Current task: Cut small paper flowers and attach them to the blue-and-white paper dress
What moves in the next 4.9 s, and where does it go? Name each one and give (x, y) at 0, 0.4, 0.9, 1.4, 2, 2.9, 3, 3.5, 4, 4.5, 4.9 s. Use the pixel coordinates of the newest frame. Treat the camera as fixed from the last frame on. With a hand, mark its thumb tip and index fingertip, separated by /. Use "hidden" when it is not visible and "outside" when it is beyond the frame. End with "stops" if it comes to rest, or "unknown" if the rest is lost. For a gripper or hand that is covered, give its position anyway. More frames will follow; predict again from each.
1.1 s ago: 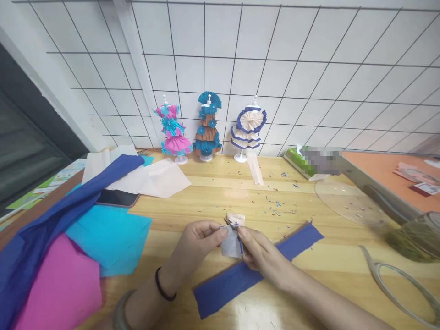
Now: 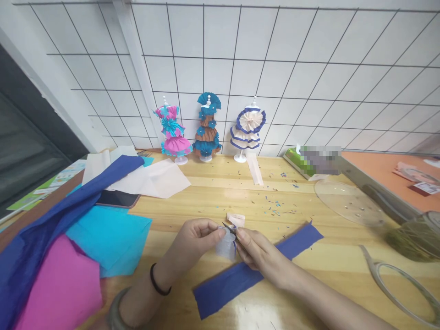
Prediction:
small thread snips: (232, 229) (232, 230) (233, 230) (239, 230) (241, 228) (248, 223) (246, 219) (233, 233) (237, 237) (239, 232) (236, 245)
small folded white-and-blue paper piece: (226, 243) (224, 243) (222, 241) (222, 255) (222, 244) (223, 233) (220, 230) (212, 223) (213, 222) (205, 215) (212, 222)
left hand: (226, 232)/(228, 239) (226, 232)/(226, 241) (223, 229)/(223, 235) (229, 241)/(224, 250) (230, 245)/(228, 234) (230, 236)/(234, 243) (226, 231)/(231, 237) (217, 224)/(222, 227) (216, 224)/(224, 221) (209, 217)/(214, 223) (220, 224)/(224, 220)
right hand: (238, 230)/(247, 256) (238, 230)/(247, 255) (238, 230)/(247, 255) (229, 240)/(231, 246) (229, 237)/(234, 244) (233, 226)/(237, 241) (238, 221)/(237, 236) (234, 227)/(234, 247) (237, 225)/(234, 246) (240, 228)/(243, 247) (236, 232)/(238, 256)

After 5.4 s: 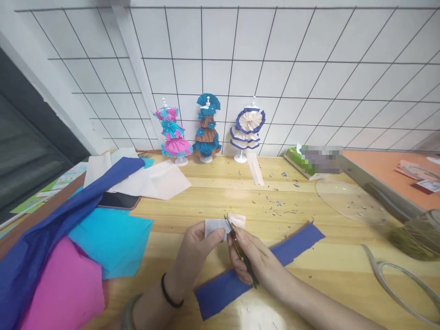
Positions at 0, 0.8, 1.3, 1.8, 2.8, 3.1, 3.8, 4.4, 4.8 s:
left hand: (224, 230)/(227, 236) (226, 230)/(229, 238) (225, 231)/(230, 234) (225, 233)/(229, 234) (221, 239)/(225, 240) (221, 240)/(224, 240) stops
right hand: (237, 231)/(232, 249) (238, 229)/(235, 250) (237, 229)/(234, 249) (236, 230)/(238, 254) (235, 237)/(241, 264) stops

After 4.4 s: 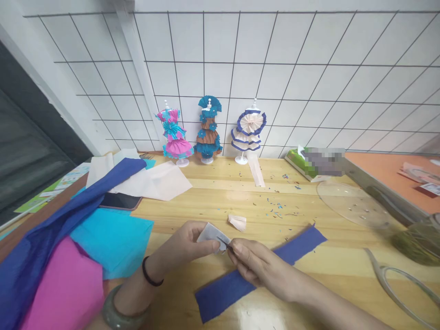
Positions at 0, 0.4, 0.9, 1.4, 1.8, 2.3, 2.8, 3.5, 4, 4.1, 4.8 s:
small thread snips: (230, 246) (230, 245) (229, 247) (230, 245) (232, 239) (231, 239) (232, 237) (233, 233) stops
small folded white-and-blue paper piece: (214, 237) (215, 237) (214, 239) (215, 238) (218, 236) (218, 236) (219, 238) (221, 236) stops
left hand: (222, 245)/(225, 246) (222, 245)/(226, 245) (222, 249)/(225, 250) (223, 245)/(227, 246) (225, 240)/(229, 243) (223, 236)/(223, 241) (225, 236)/(218, 242) stops
right hand: (237, 242)/(243, 270) (236, 241)/(241, 268) (235, 246)/(242, 272) (236, 242)/(244, 269) (237, 236)/(242, 261) (236, 236)/(241, 260) (237, 235)/(240, 258) (238, 230)/(240, 253) stops

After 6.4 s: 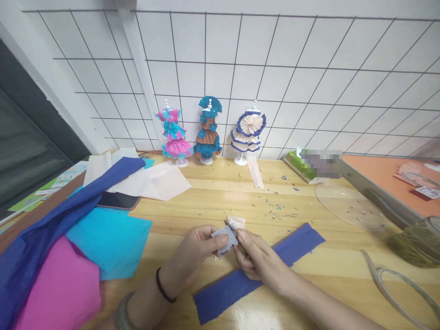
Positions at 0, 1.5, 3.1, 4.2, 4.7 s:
small folded white-and-blue paper piece: (225, 239) (221, 238) (218, 238) (220, 251) (222, 253)
left hand: (229, 237)/(224, 248) (227, 239)/(224, 247) (224, 239)/(223, 244) (225, 255)/(225, 263) (229, 256)/(223, 265)
right hand: (238, 232)/(245, 256) (240, 231)/(246, 258) (237, 234)/(241, 256) (234, 235)/(233, 250) (227, 247)/(236, 262)

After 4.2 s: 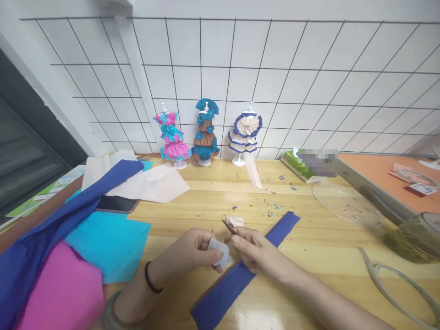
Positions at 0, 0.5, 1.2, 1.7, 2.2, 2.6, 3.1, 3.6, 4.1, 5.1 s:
small thread snips: (232, 230) (235, 238) (235, 239) (240, 228) (242, 229) (232, 226) (227, 235) (226, 235) (238, 229) (229, 232)
small folded white-and-blue paper piece: (219, 252) (221, 254) (218, 255) (223, 239) (221, 237) (212, 226) (215, 232) (215, 233) (220, 237) (216, 225)
left hand: (224, 255)/(224, 263) (228, 256)/(222, 266) (223, 258)/(222, 268) (220, 235)/(218, 245) (228, 239)/(230, 245) (218, 229)/(221, 232) (223, 235)/(225, 239) (222, 235)/(224, 242) (226, 243)/(229, 240) (220, 232)/(224, 229)
right hand: (232, 235)/(231, 250) (225, 248)/(235, 262) (226, 248)/(231, 260) (229, 234)/(233, 245) (227, 234)/(228, 246) (236, 223)/(231, 238) (230, 234)/(233, 256) (230, 235)/(230, 257) (228, 236)/(228, 248) (233, 230)/(232, 250)

